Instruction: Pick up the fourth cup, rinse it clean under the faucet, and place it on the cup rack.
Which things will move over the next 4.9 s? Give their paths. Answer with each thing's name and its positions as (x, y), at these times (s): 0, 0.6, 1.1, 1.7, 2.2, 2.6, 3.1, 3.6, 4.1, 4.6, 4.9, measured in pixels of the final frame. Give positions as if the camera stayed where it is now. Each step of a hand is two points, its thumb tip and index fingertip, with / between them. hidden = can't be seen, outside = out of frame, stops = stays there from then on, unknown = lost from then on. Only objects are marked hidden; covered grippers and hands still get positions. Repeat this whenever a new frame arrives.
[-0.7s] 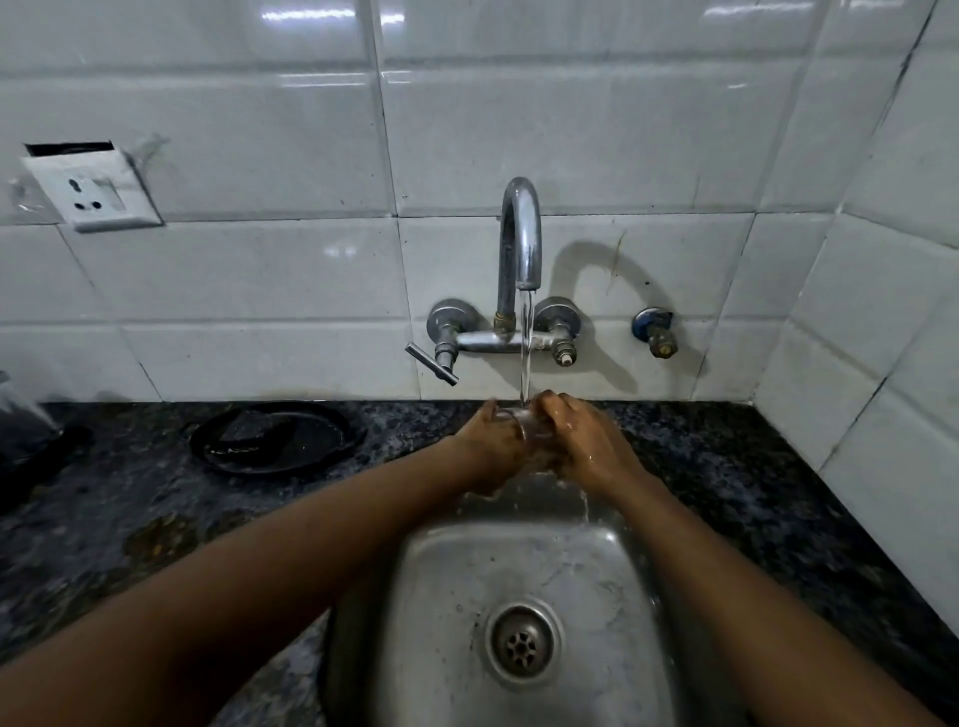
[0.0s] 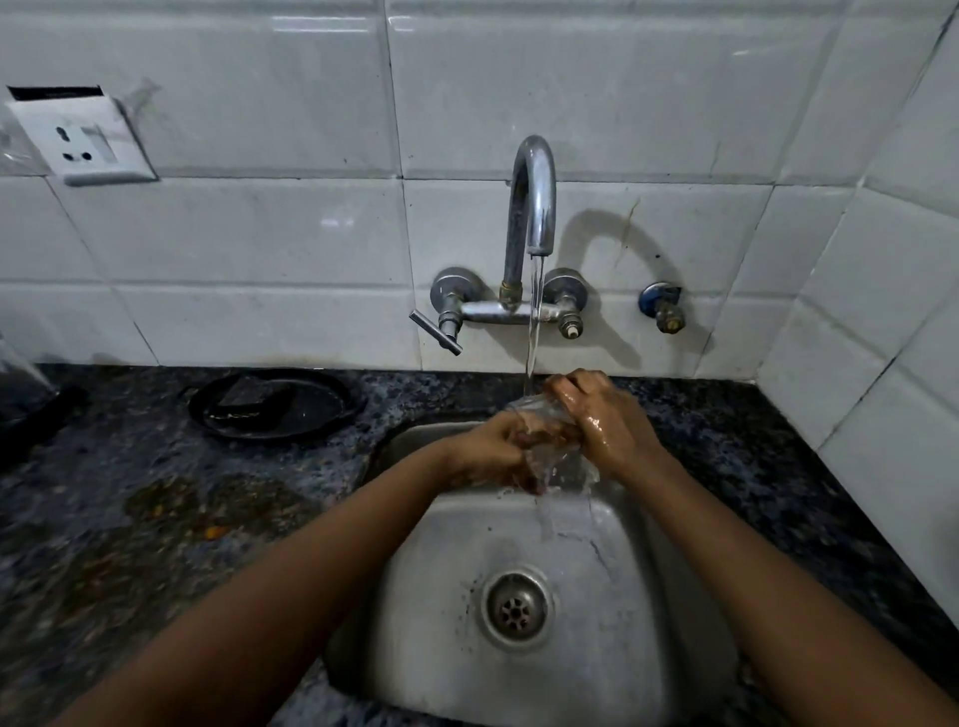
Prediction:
clear drinking glass: (550, 442) (538, 417) (548, 422) (507, 422) (514, 438) (541, 414) (535, 411) (483, 459) (136, 438) outside outside
left hand: (534, 488)/(569, 449) (549, 479)/(584, 415) (494, 395)/(532, 385) (463, 404)/(479, 422) (486, 350)/(490, 394) (444, 325)/(428, 347) (451, 344)/(433, 330) (457, 498)/(473, 499) (55, 529)/(81, 543) outside outside
right hand: (554, 430)/(546, 375) (562, 425)/(547, 366) (526, 459)/(557, 361) (524, 361)/(529, 382) (504, 410)/(489, 443) (512, 444)/(531, 380) (526, 453)/(537, 377) (496, 458)/(478, 405) (114, 491)/(108, 395) outside outside

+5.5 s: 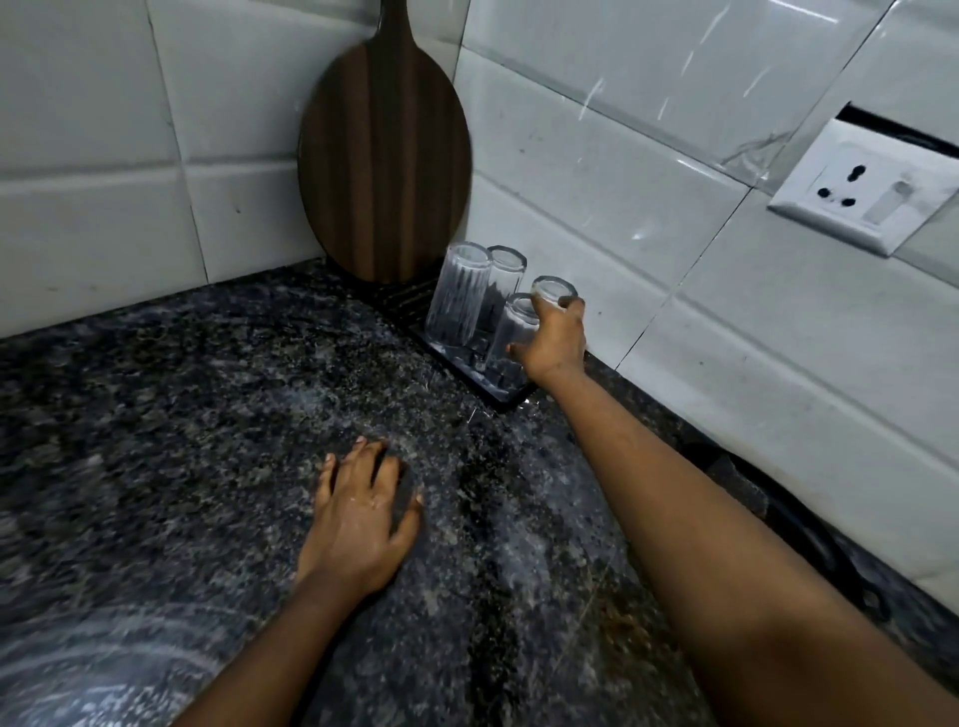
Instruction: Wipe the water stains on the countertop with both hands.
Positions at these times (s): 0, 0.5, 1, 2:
left hand: (418, 493)/(400, 452) (464, 527)/(459, 492) outside/(634, 641) outside
right hand: (513, 344)/(537, 293) (472, 525)/(510, 473) (755, 685)/(839, 694) outside

